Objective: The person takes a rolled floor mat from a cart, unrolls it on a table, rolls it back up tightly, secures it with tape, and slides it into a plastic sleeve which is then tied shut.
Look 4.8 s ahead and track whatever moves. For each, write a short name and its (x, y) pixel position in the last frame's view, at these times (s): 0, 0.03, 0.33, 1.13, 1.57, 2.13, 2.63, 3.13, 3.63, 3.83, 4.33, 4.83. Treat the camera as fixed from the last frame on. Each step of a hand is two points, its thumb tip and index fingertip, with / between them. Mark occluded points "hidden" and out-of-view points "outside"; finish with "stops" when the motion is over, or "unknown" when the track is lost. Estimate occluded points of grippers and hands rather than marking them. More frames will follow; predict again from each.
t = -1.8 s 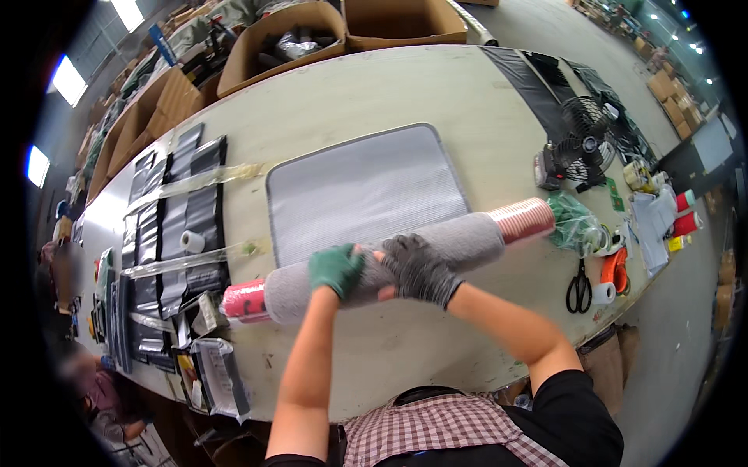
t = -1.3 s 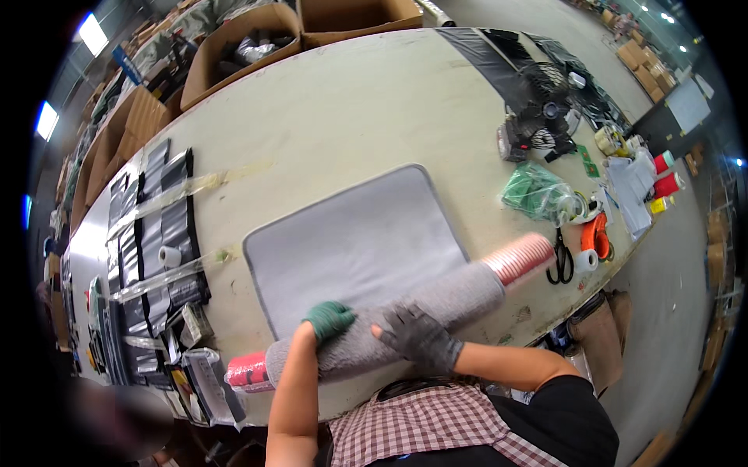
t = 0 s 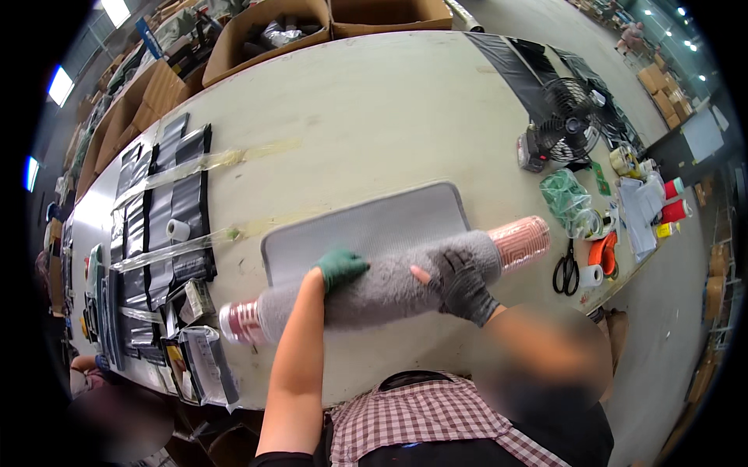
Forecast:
grey fluffy mat rolled around a pink patterned mat: (383, 284) (385, 293) (400, 326) (382, 295) (399, 317) (399, 347) (400, 347) (395, 325) (360, 242) (367, 200) (399, 324) (375, 226)
small roll of clear wrapping tape: (591, 277) (591, 277) (591, 277) (581, 264) (527, 263) (432, 328) (413, 383) (396, 312) (396, 218) (393, 245) (414, 374) (391, 270)
left hand: (371, 266)/(363, 269) (374, 275)/(366, 276) (398, 308)/(389, 298) (393, 271)/(379, 277) (420, 289)/(408, 291) (433, 337)/(432, 315) (387, 293)/(392, 288) (344, 320)/(339, 301) (368, 216)/(361, 216) (361, 176)/(359, 183) (387, 301)/(381, 306) (355, 202)/(346, 210)
right hand: (432, 305)/(418, 269) (435, 312)/(419, 276) (444, 334)/(422, 297) (584, 256)/(582, 256) (525, 274)/(526, 260) (426, 326)/(421, 311) (412, 366)/(411, 342) (395, 313)/(394, 295) (403, 214)/(402, 211) (391, 223)/(386, 223) (416, 361)/(410, 358) (388, 251)/(382, 242)

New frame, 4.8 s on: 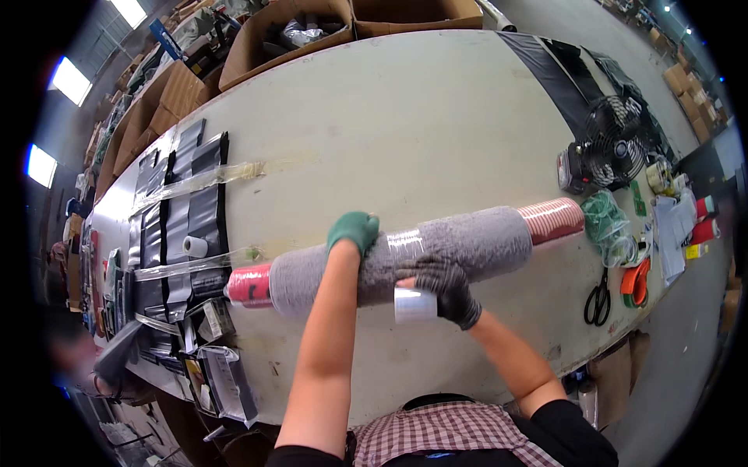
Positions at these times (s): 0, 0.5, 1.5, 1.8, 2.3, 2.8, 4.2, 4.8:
grey fluffy mat rolled around a pink patterned mat: (400, 257) (425, 353) (416, 270) (419, 271) (413, 272) (409, 266) (405, 310) (422, 328)
small roll of clear wrapping tape: (415, 305) (423, 404) (405, 341) (419, 317) (551, 306) hidden (600, 273) (600, 273)
black scissors: (598, 299) (598, 299) (598, 299) (598, 299) (598, 299) (598, 299) (598, 299) (608, 280)
left hand: (380, 222)/(371, 229) (417, 321)/(407, 322) (418, 264)/(400, 240) (443, 280)/(423, 242) (441, 284)/(428, 247) (426, 309)/(434, 274) (440, 361)/(387, 336) (461, 444)/(461, 423)
right hand: (413, 285)/(407, 275) (427, 386)/(415, 378) (402, 330)/(401, 321) (411, 310)/(406, 305) (540, 304)/(544, 292) (591, 238)/(600, 232) (501, 407)/(516, 384) (606, 271)/(606, 265)

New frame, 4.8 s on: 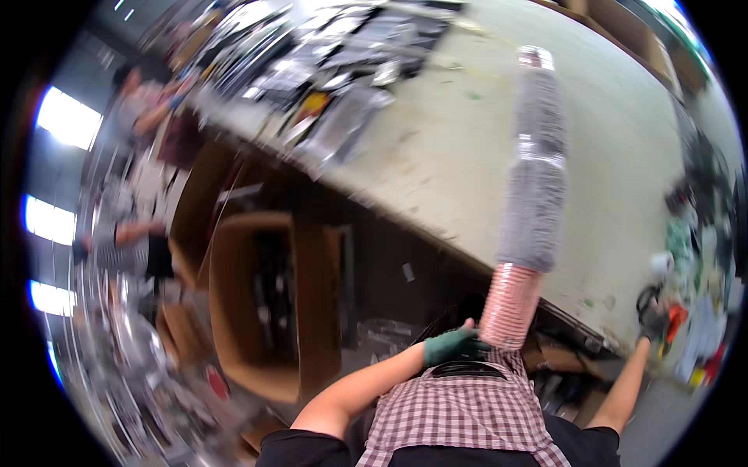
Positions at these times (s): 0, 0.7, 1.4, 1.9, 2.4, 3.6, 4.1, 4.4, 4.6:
grey fluffy mat rolled around a pink patterned mat: (535, 187) (498, 182) stops
black scissors: (649, 301) (642, 284) hidden hidden (247, 426) outside outside outside outside
clear plastic sleeve: hidden hidden hidden outside outside (253, 461) (263, 457) (241, 453) (257, 454)
left hand: (481, 338)/(488, 322) (414, 341)/(423, 337) (444, 439)/(451, 437) outside (304, 465)/(308, 464) outside outside outside (222, 464)/(218, 461)
right hand: (651, 293)/(652, 290) (646, 270)/(648, 269) (450, 267)/(449, 264) (339, 388)/(337, 385) (256, 406)/(256, 402) outside outside outside/(199, 462) outside

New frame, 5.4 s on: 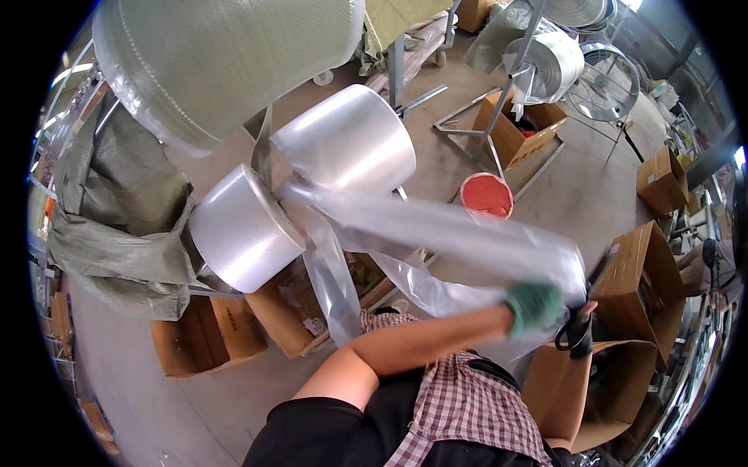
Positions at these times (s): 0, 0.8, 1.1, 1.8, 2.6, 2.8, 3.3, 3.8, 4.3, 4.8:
black scissors: (584, 301) (645, 332) (595, 313) (598, 413) outside (563, 434) (571, 369) (598, 359) (564, 458) outside
clear plastic sleeve: (479, 245) (501, 290) (531, 211) (522, 345) (526, 355) (534, 333) (482, 316) (471, 321) (509, 319) (483, 411)
left hand: (535, 307)/(537, 305) (314, 198)/(359, 191) (534, 244)/(521, 237) (486, 331)/(486, 326) (531, 258)/(509, 256) (550, 273)/(537, 277) (561, 321)/(556, 313) (554, 330)/(551, 327) (622, 328)/(617, 331) outside
right hand: (590, 303)/(565, 289) (629, 339)/(634, 321) (610, 318)/(588, 312) (599, 405)/(599, 406) (563, 462)/(559, 463) (560, 434)/(550, 430) (553, 361)/(525, 340) (562, 387)/(528, 356) (538, 447)/(532, 427) outside

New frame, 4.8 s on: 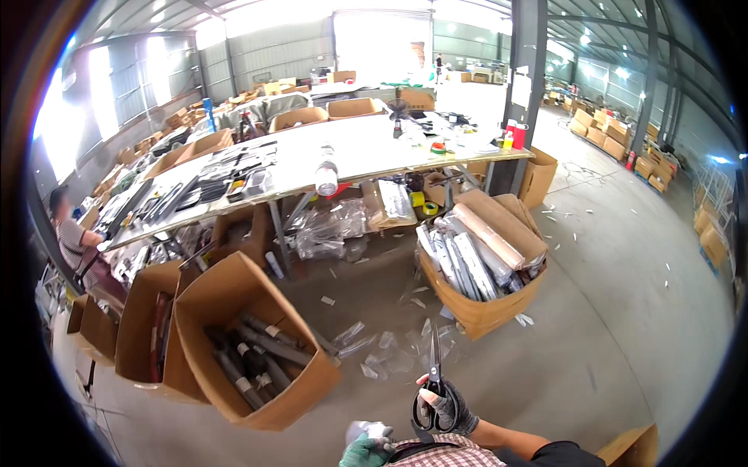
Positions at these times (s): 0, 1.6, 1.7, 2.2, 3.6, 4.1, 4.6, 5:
black scissors: (435, 383) (373, 165) stops
clear plastic sleeve: (368, 432) (310, 207) (303, 187) (300, 185) (294, 197) (292, 207) (311, 210) (307, 211)
left hand: (378, 438)/(383, 431) (298, 215)/(296, 208) (304, 196)/(302, 195) (293, 192)/(296, 191) (289, 200)/(290, 199) (299, 219)/(301, 220) (308, 216)/(310, 217) (310, 213)/(311, 215)
right hand: (422, 393)/(419, 385) (337, 167)/(337, 170) (317, 171)/(315, 179) (301, 182)/(298, 196) (302, 197)/(301, 200) (297, 194)/(296, 199) (305, 198)/(312, 200) (308, 205)/(312, 212)

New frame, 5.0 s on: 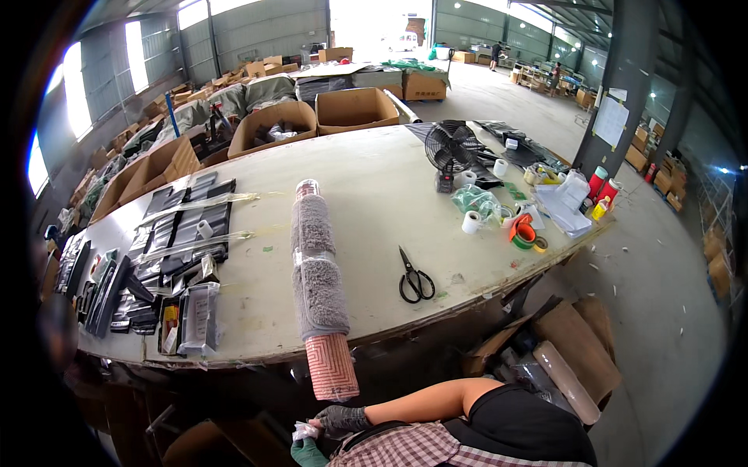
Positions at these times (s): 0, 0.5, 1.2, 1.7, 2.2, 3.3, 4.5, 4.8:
grey fluffy mat rolled around a pink patterned mat: (317, 269) (317, 269) (317, 269) (317, 269) (317, 269) (313, 263) (365, 256) (365, 256)
clear plastic sleeve: (306, 431) (318, 433) (318, 442) (357, 429) (300, 449) (259, 250) (283, 209) (280, 208)
left hand: (314, 434)/(314, 430) (325, 433)/(322, 426) (335, 456)/(314, 447) outside (189, 423)/(185, 422) (255, 291)/(257, 286) (263, 228)/(273, 230) (257, 234)/(270, 233)
right hand: (306, 426)/(317, 433) (318, 434)/(323, 434) (301, 430)/(305, 425) outside (437, 428)/(429, 415) (292, 256)/(296, 241) (296, 270)/(304, 271) (281, 264)/(298, 248)

